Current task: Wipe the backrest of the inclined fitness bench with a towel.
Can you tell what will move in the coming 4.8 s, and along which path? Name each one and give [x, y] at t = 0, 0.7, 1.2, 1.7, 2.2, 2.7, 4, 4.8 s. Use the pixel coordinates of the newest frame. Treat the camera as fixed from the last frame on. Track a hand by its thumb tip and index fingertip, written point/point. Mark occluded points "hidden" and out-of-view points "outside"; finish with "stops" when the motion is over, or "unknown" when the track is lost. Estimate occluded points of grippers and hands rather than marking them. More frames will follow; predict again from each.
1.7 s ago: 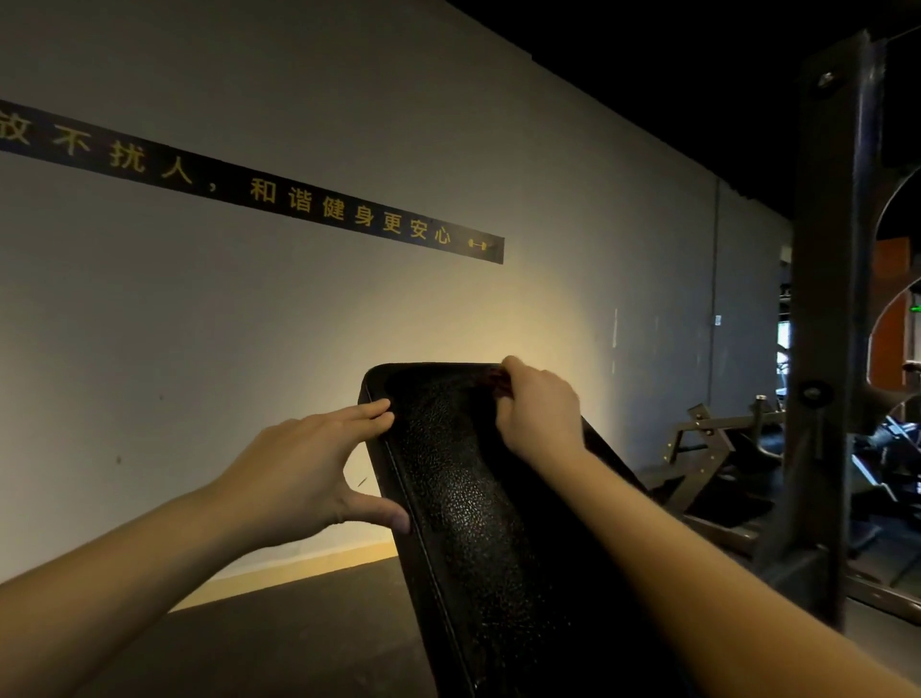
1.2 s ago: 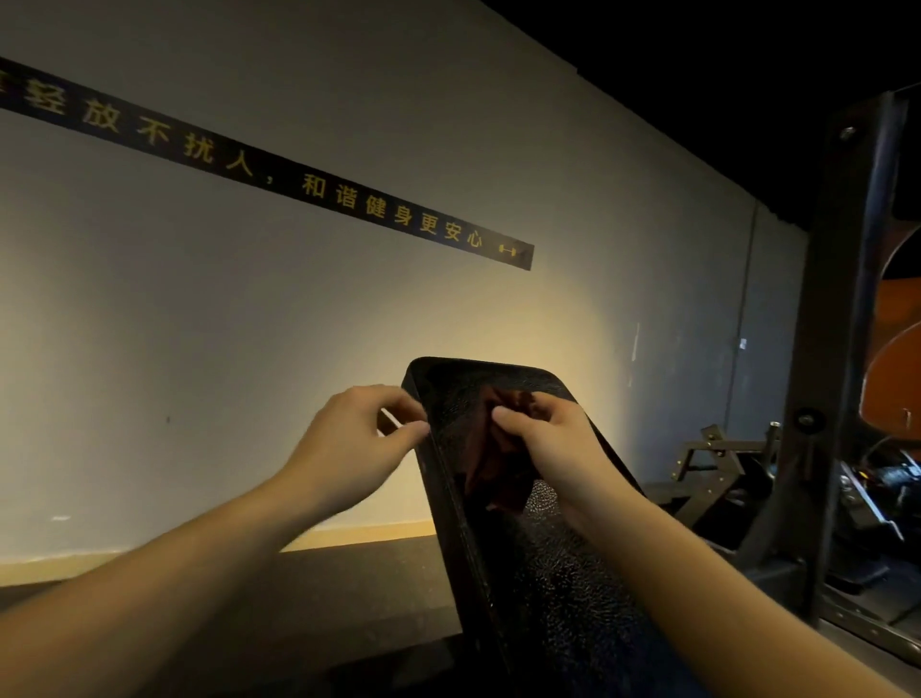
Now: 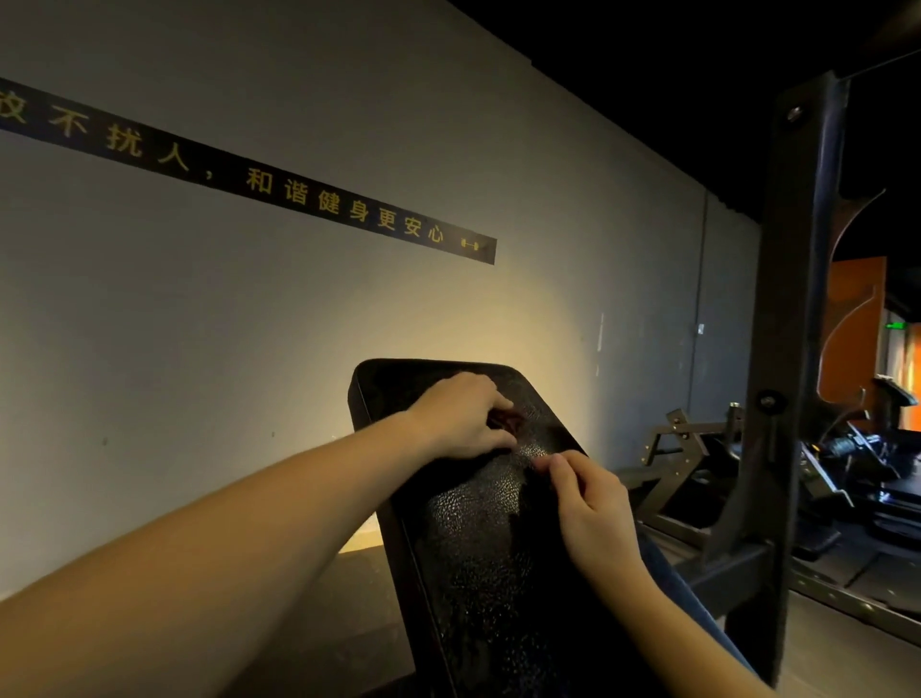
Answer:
dark red towel: [505, 422] [336, 493] [338, 430] [363, 506] [366, 568] [369, 588] [357, 492] [366, 541]
left hand: [516, 436]/[512, 401] [343, 448]/[355, 444] [349, 399]/[349, 392] [365, 485]/[375, 464] [375, 518]/[391, 503] [378, 531]/[393, 516] [353, 463]/[363, 454] [376, 512]/[383, 493]
right hand: [553, 456]/[531, 472] [425, 436]/[427, 415] [420, 437]/[422, 420] stops

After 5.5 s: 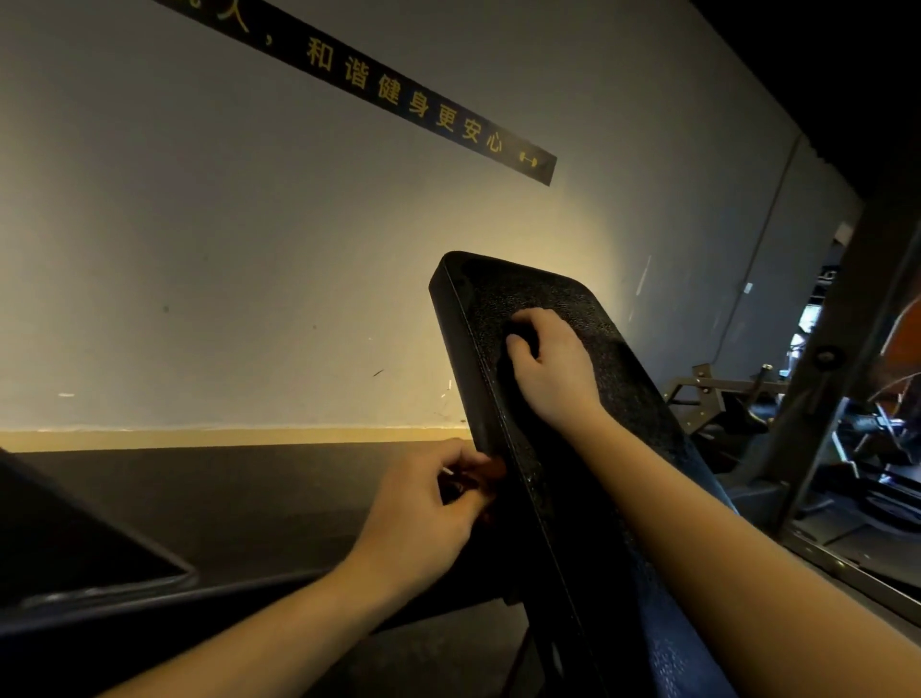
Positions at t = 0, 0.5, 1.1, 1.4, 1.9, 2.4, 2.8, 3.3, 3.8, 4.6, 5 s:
dark red towel: [478, 482] [482, 498] [508, 597] [471, 440] [467, 442] [471, 435] [500, 633] [506, 590] [536, 677] outside outside
left hand: [495, 482]/[506, 468] [492, 500]/[506, 478] [513, 597]/[530, 565] [481, 418]/[487, 398] [472, 419]/[479, 397] [478, 420]/[486, 400] [510, 609]/[526, 578] [511, 555]/[522, 529] [540, 637]/[555, 615] outside outside
right hand: [513, 334]/[512, 316] [535, 431]/[531, 389] [536, 431]/[532, 393] [536, 431]/[532, 393] [534, 433]/[533, 393] [537, 429]/[531, 395] [551, 443]/[547, 414] [646, 654]/[616, 579] [644, 671]/[615, 590] stops

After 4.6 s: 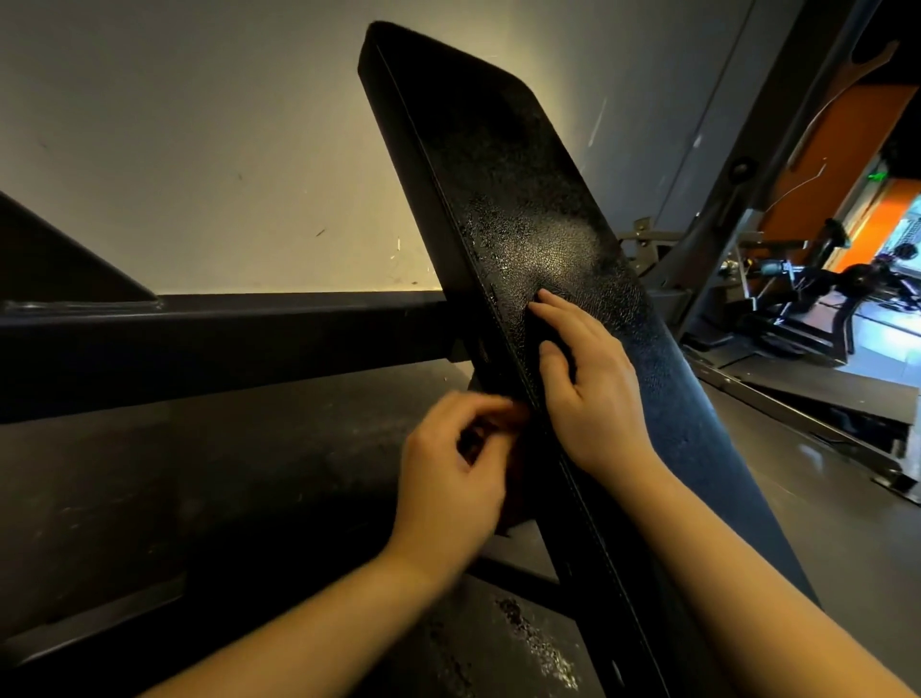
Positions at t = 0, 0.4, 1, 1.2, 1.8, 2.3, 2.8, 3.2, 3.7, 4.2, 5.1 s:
dark red towel: [507, 461] [513, 483] [483, 382] [516, 498] [484, 454] [479, 372] [485, 421] [531, 531] [517, 512] [501, 511] [509, 619]
left hand: [507, 423]/[520, 406] [516, 459]/[532, 440] [484, 364]/[490, 341] [522, 477]/[535, 457] [480, 426]/[483, 411] [480, 381]/[491, 347] [480, 396]/[482, 367] [529, 514]/[547, 489] [518, 492]/[533, 477] [502, 482]/[513, 467] [501, 592]/[515, 557]
right hand: [547, 344]/[530, 302] [548, 343]/[531, 304] [549, 343]/[532, 303] [548, 343]/[531, 303] [553, 345]/[536, 305] [552, 342]/[534, 305] [551, 344]/[535, 307] [551, 344]/[535, 307] [552, 345]/[535, 309] [554, 347]/[537, 310] [574, 371]/[562, 333]

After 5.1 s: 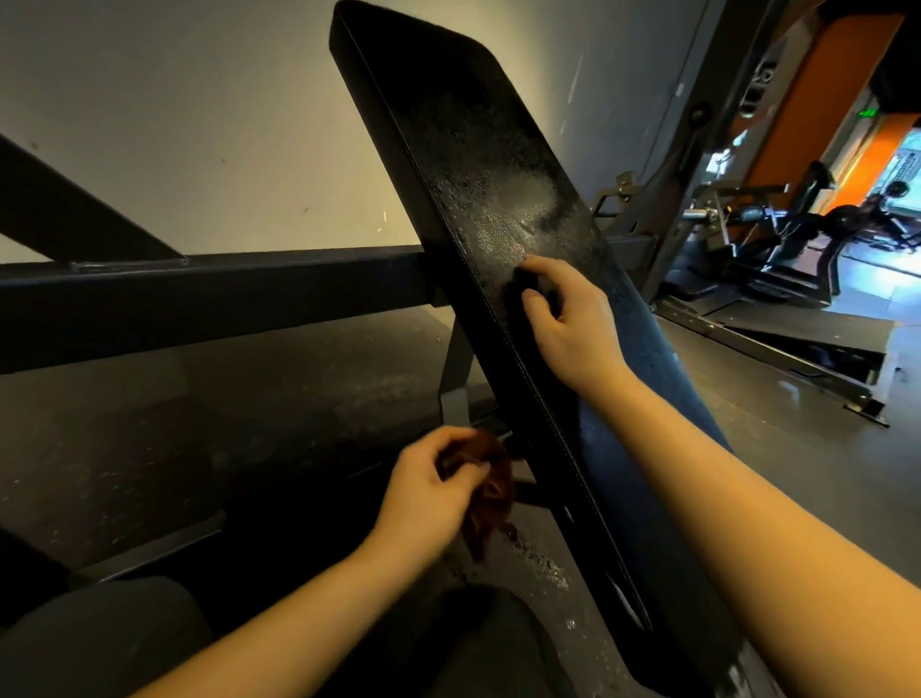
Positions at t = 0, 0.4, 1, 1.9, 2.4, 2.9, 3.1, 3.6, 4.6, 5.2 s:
dark red towel: [486, 486] [504, 476] [544, 514] [543, 473] [554, 494] [551, 501] [594, 600] [608, 624] [647, 688] [623, 629]
left hand: [480, 469]/[489, 442] [490, 447]/[499, 430] [541, 479]/[546, 464] [537, 437]/[539, 426] [547, 462]/[550, 457] [546, 469]/[552, 470] [587, 562]/[591, 561] [607, 578]/[612, 580] [639, 629]/[646, 633] [623, 591]/[628, 596]
right hand: [529, 295]/[519, 266] [609, 434]/[599, 392] [612, 435]/[599, 391] [612, 440]/[598, 392] [612, 444]/[601, 399] [612, 450]/[604, 404] [612, 450]/[604, 405] [613, 457]/[603, 409] [618, 471]/[610, 421] [621, 474]/[615, 426]

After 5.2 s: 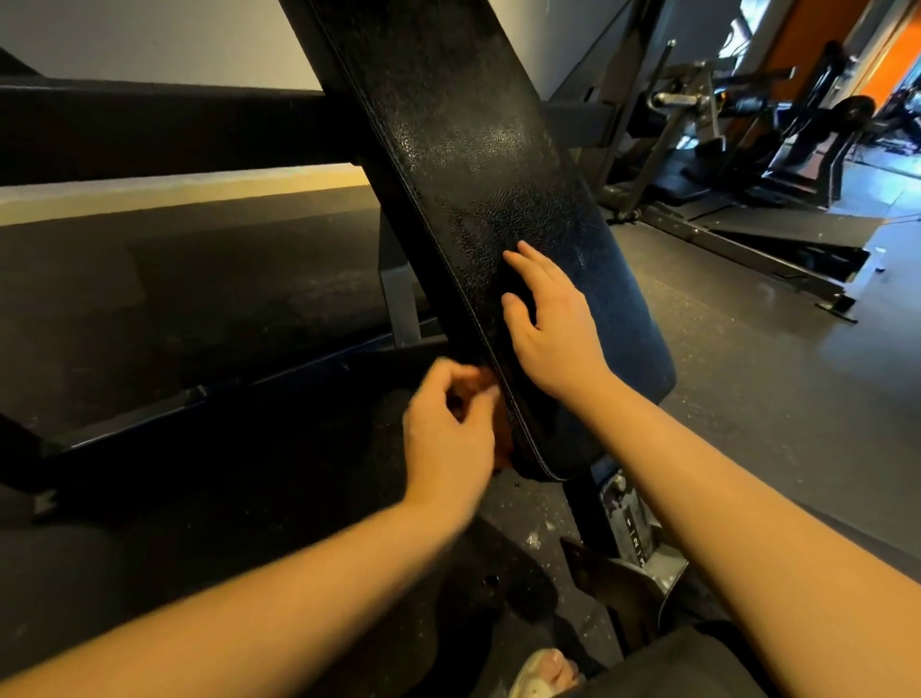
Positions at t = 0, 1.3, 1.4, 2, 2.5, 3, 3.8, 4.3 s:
dark red towel: [489, 414] [488, 429] [503, 484] [438, 325] [502, 445] [466, 394] [489, 424] [477, 440]
left hand: [495, 388]/[492, 385] [487, 400]/[481, 396] [504, 447]/[493, 445] [435, 322]/[425, 296] [505, 472]/[520, 444] [471, 392]/[477, 365] [484, 401]/[479, 379] [467, 413]/[452, 394]
right hand: [507, 295]/[507, 254] [517, 299]/[513, 262] [517, 300]/[512, 263] [519, 304]/[513, 264] [522, 310]/[512, 265] [530, 319]/[522, 272] [533, 323]/[523, 278] [536, 323]/[526, 276]

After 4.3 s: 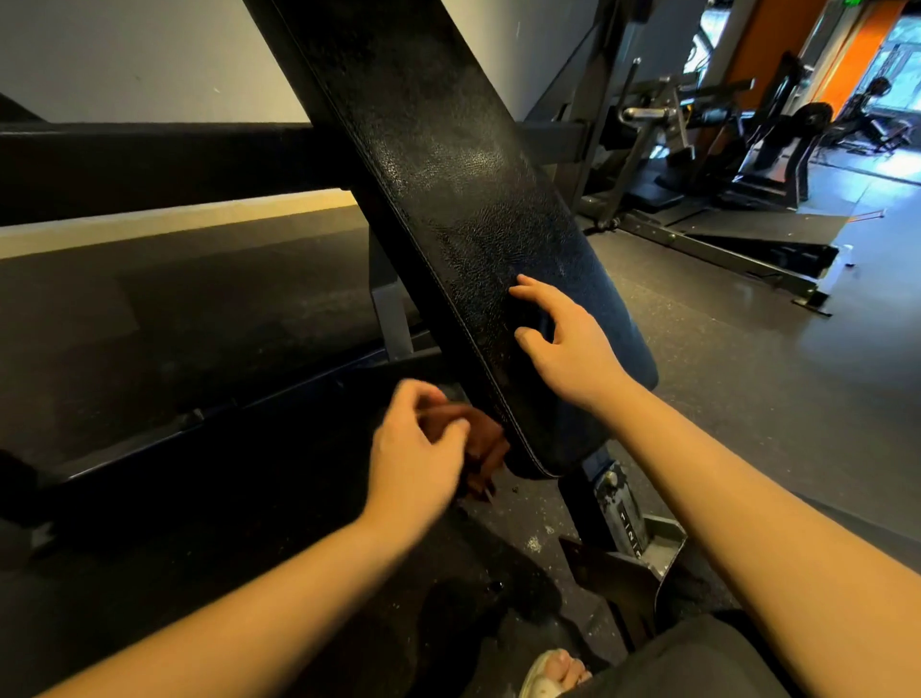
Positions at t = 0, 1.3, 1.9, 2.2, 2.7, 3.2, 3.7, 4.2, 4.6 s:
dark red towel: [473, 443] [516, 459] [487, 459] [513, 435] [506, 399] [591, 420] [598, 455] [567, 499] [613, 456]
left hand: [462, 418]/[448, 401] [517, 462]/[518, 445] [491, 441]/[489, 433] [510, 431]/[511, 421] [463, 372]/[484, 361] [577, 404]/[583, 352] [600, 406]/[583, 402] [577, 426]/[571, 375] [578, 431]/[571, 383]
right hand: [522, 331]/[510, 287] [523, 328]/[511, 289] [524, 332]/[513, 291] [526, 335]/[513, 301] [484, 462]/[484, 377] [626, 380]/[614, 357] [612, 445]/[619, 424] [583, 460]/[576, 474] [626, 437]/[623, 436]

